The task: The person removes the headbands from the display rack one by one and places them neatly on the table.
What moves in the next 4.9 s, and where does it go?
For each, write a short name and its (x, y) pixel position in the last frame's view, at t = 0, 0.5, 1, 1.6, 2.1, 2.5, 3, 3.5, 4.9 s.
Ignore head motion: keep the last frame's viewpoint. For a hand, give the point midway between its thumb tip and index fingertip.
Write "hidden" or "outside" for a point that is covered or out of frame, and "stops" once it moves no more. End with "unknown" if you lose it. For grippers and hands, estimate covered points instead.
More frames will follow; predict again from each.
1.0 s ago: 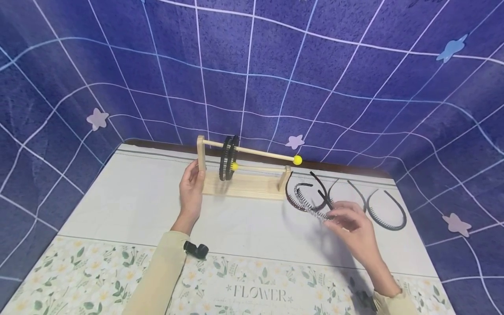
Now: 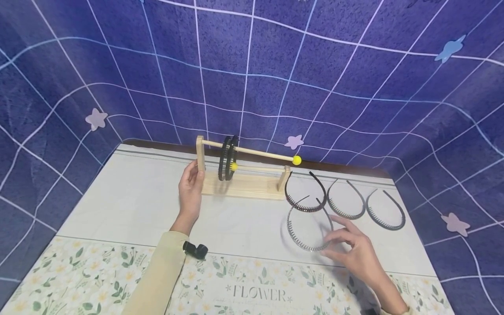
light gray toothed headband: (309, 226) (304, 239) stops
right hand: (318, 248) (313, 260) (312, 262) (310, 259) (312, 257) (303, 248) (286, 223) (264, 208) (225, 177)

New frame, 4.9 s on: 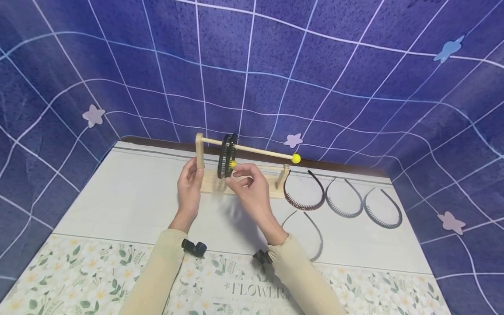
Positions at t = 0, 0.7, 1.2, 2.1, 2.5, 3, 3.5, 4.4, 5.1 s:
dark gray toothed headband: (231, 155) (231, 154) (232, 154) (249, 149) (254, 148) (258, 146) (271, 144) (294, 142) (304, 142)
right hand: (225, 175) (220, 174) (223, 174) (243, 163) (249, 160) (252, 159) (266, 155) (291, 151) (302, 153)

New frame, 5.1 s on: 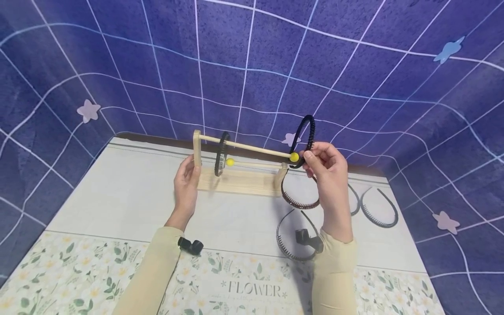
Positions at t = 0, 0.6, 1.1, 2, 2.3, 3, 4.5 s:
dark gray toothed headband: (302, 141) (308, 145) (322, 161) (327, 190) (334, 201) (338, 223) (343, 245)
right hand: (301, 152) (306, 156) (319, 172) (334, 205) (342, 220) (347, 244) (351, 264)

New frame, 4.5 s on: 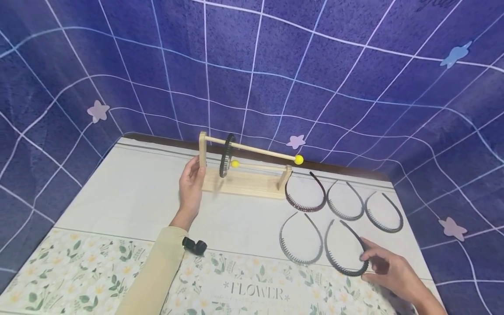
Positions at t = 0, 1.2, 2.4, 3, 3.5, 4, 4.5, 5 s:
right hand: (355, 268) (332, 246) (264, 211) (241, 197) (230, 184) (221, 173) (216, 170) (216, 172)

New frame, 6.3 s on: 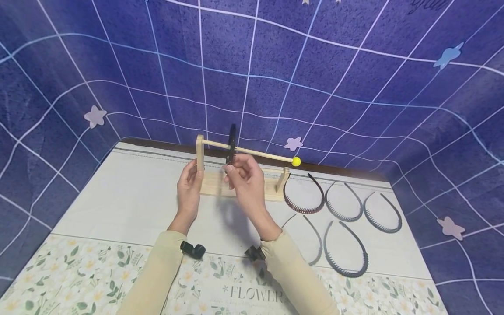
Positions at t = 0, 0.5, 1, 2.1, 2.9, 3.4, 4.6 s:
black toothed headband: (232, 148) (239, 144) (255, 142) (292, 145) (314, 153) (323, 163) (334, 193)
right hand: (223, 163) (231, 160) (248, 158) (283, 159) (306, 166) (317, 172) (339, 204)

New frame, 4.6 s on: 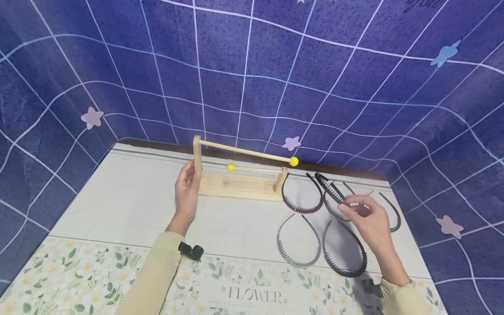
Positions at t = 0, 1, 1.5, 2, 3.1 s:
black toothed headband: (332, 192) (357, 220) (375, 233) (389, 253) (389, 261)
right hand: (337, 203) (364, 241) (383, 255) (400, 273) (398, 283)

